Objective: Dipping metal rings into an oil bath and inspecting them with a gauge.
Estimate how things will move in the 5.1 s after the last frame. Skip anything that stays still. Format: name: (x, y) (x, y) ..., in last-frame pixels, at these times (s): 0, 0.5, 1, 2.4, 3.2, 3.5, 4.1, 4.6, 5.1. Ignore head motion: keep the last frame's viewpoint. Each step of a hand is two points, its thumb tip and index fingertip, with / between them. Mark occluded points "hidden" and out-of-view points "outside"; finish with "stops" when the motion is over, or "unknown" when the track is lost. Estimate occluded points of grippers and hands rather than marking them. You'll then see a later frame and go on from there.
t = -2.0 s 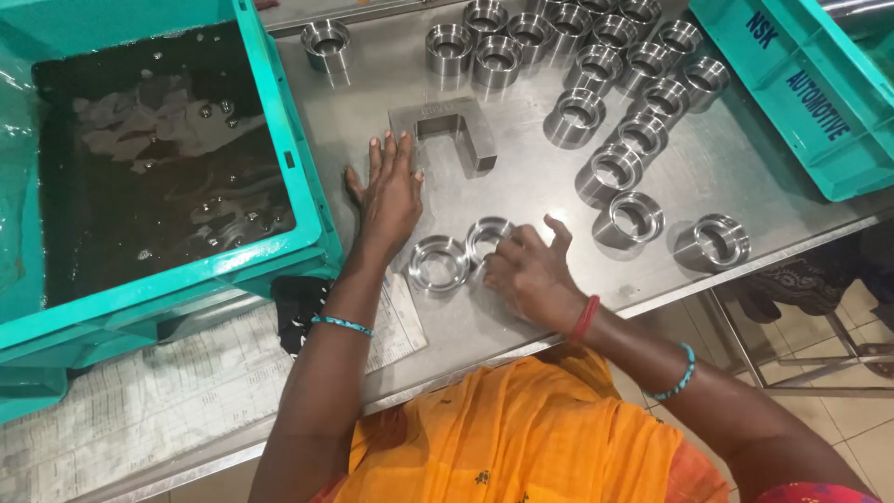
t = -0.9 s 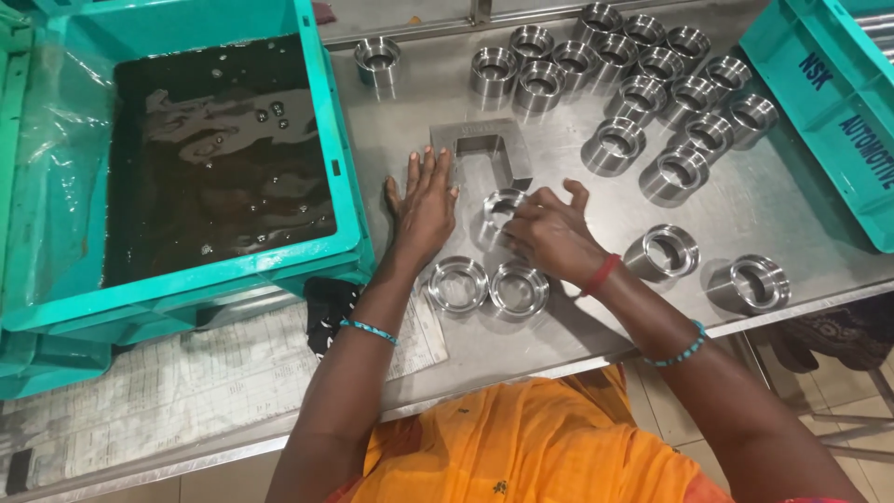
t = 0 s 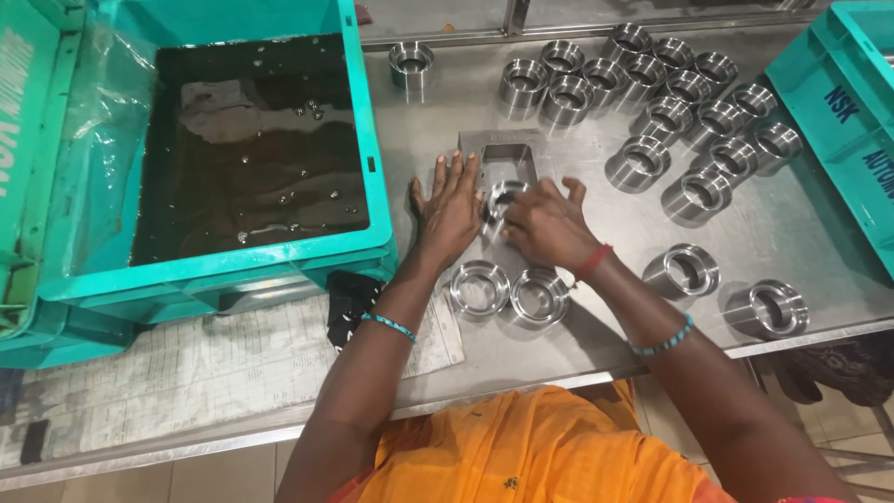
shiny steel ring: (506, 203) (523, 241) (527, 254) stops
shiny steel ring: (637, 163) (637, 163) (637, 163) (525, 193) (505, 137) (524, 178) (572, 265) stops
shiny steel ring: (696, 197) (696, 197) (696, 197) (696, 197) (696, 197) (696, 197) (701, 199) (535, 192) (508, 143)
left hand: (479, 194)/(470, 156) (481, 192)/(472, 152) (484, 179)/(474, 141) (480, 163)/(472, 125) (476, 167)/(470, 127) (476, 165)/(470, 127) (483, 171)/(477, 132) stops
right hand: (509, 231)/(510, 224) (526, 244)/(524, 219) (545, 179)/(533, 147) (535, 226)/(514, 208) (523, 168)/(495, 143) (531, 214)/(513, 188) (681, 208)/(690, 192) (544, 224)/(537, 216) (515, 171)/(506, 160)

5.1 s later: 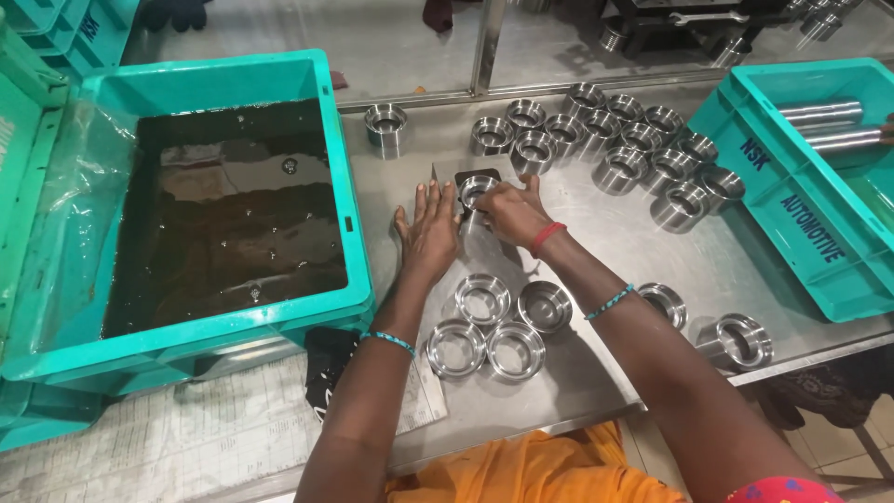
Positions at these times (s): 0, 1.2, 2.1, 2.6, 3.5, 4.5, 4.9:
shiny steel ring: (478, 194) (468, 271) stops
shiny steel ring: (659, 307) (662, 301) (481, 201) (495, 219) (600, 357) stops
shiny steel ring: (620, 169) (620, 169) (620, 169) (620, 169) (620, 169) (483, 210) (483, 206)
left hand: (456, 219)/(447, 184) (475, 234)/(451, 183) (456, 218)/(447, 182) stops
right hand: (486, 220)/(477, 210) (630, 312)/(651, 306) (485, 234)/(488, 230) (501, 249)/(501, 244) (605, 218)/(607, 217) (490, 242)/(486, 233) (494, 225)/(488, 222)

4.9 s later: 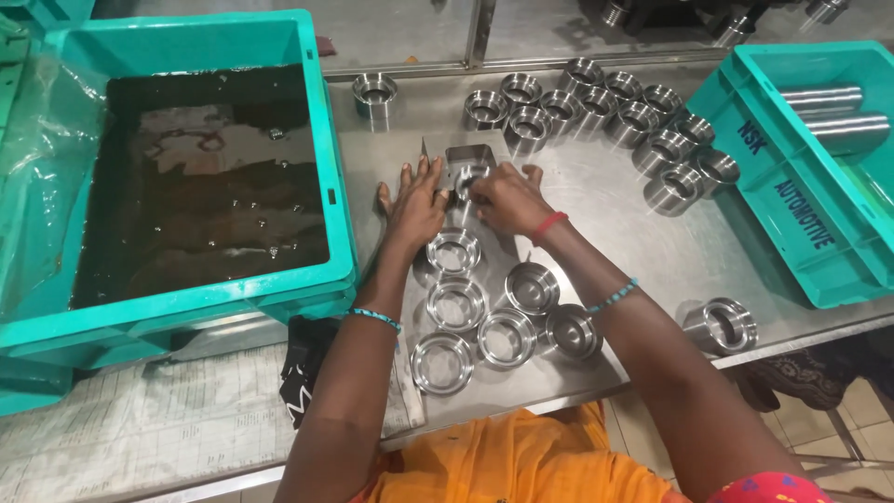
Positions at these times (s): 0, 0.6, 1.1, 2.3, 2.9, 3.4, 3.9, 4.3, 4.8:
shiny steel ring: (472, 182) (510, 254) stops
cluster of steel rings: (679, 156) (679, 156) (674, 140) (591, 189) (585, 189) hidden hidden hidden hidden
left hand: (446, 192)/(437, 157) (448, 194)/(438, 157) (446, 195)/(436, 158) (493, 294)/(491, 243) (436, 410)/(455, 356) (199, 422)/(180, 383) (210, 411)/(191, 379) stops
right hand: (483, 202)/(477, 199) (551, 245)/(538, 229) (634, 127)/(652, 102) (555, 208)/(559, 186) (548, 189)/(554, 159) (274, 234)/(211, 212) (292, 224)/(232, 190) (248, 224)/(210, 240) (256, 231)/(217, 258)

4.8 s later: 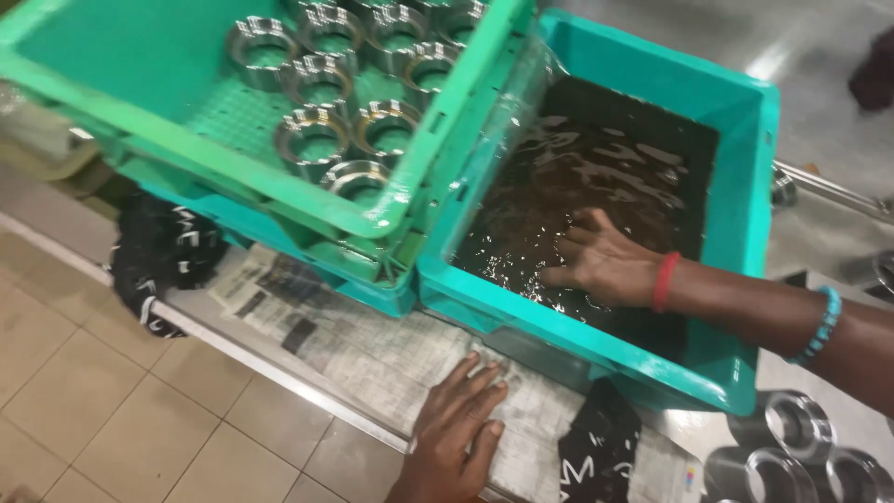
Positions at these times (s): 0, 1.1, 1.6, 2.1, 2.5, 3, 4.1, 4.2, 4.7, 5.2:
bunch of oily steel rings: hidden outside (201, 64) (235, 88) (287, 111) stops
left hand: (493, 421)/(499, 388) (355, 319)/(302, 267) (343, 319)/(297, 268) (350, 316)/(305, 267) (351, 319)/(307, 270) (340, 324)/(302, 277) stops
right hand: (587, 275)/(539, 276) outside (249, 106)/(173, 54) (257, 114)/(231, 104) (337, 101)/(281, 77) unknown

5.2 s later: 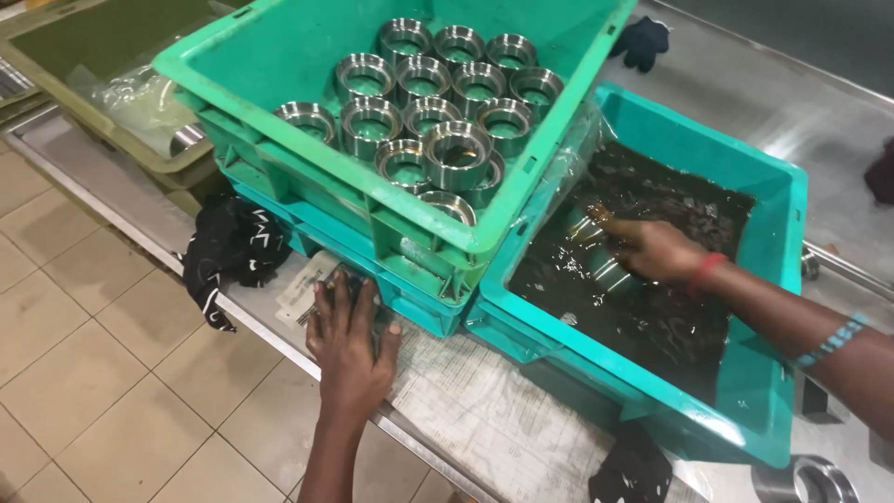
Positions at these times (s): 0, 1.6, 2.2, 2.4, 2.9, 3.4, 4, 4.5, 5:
bunch of oily steel rings: (601, 251) (359, 121) stops
bunch of oily steel rings: hidden hidden hidden hidden hidden hidden (703, 139) (472, 84) (351, 79)
right hand: (628, 258)/(605, 221) (637, 143)/(624, 106) (621, 206)/(603, 169) (644, 242)/(614, 206) (677, 300)/(625, 253) (666, 279)/(626, 251) (702, 156)/(699, 146) (522, 52)/(538, 59) (446, 125)/(408, 92)

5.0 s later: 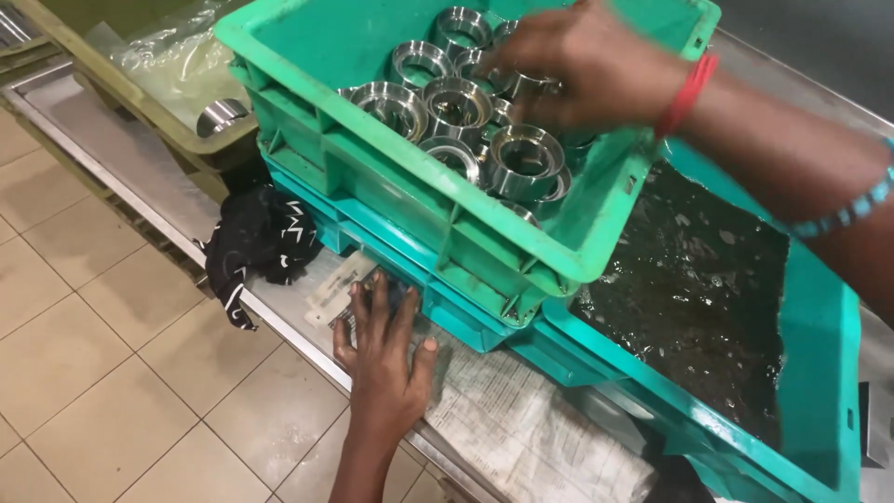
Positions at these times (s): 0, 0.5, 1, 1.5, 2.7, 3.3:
bunch of oily steel rings: (535, 87) (457, 49) (423, 33) (571, 85) stops
right hand: (514, 123)/(477, 81) (497, 135)/(492, 119) (475, 47)/(474, 38) unknown

